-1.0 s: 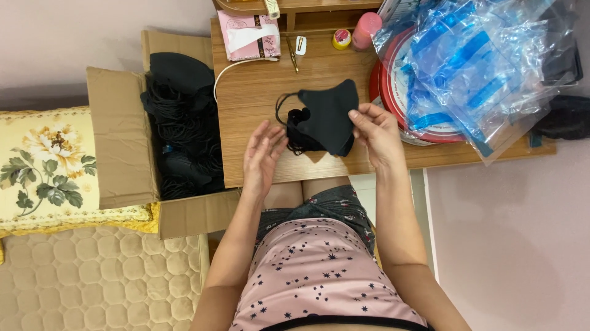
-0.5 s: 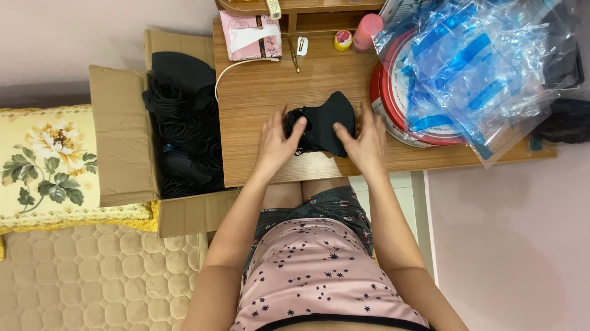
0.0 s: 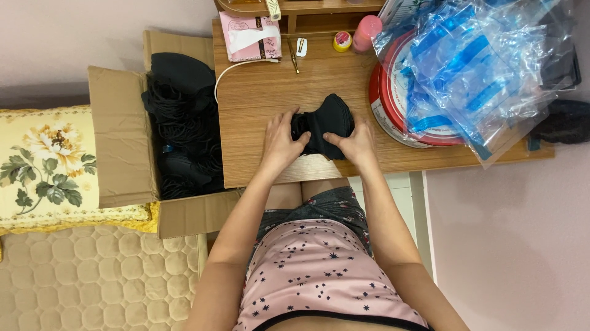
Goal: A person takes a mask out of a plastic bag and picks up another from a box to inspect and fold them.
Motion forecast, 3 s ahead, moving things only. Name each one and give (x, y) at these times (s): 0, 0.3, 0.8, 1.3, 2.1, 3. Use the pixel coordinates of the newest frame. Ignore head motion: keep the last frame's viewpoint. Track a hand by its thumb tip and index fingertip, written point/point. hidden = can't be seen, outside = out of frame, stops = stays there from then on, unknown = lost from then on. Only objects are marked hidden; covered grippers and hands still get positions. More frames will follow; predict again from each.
stack of black face masks: (324, 127) (326, 125) (328, 127) (324, 134) (326, 123) (339, 116)
left hand: (309, 136)/(298, 107) (319, 131)/(309, 94) (316, 140)/(324, 103) (319, 142)/(336, 113) (271, 105)/(292, 111) (304, 119)/(319, 117)
right hand: (323, 135)/(351, 112) (322, 138)/(340, 119) (312, 138)/(331, 117) (320, 144)/(331, 123) (327, 128)/(336, 117) (324, 129)/(342, 113)

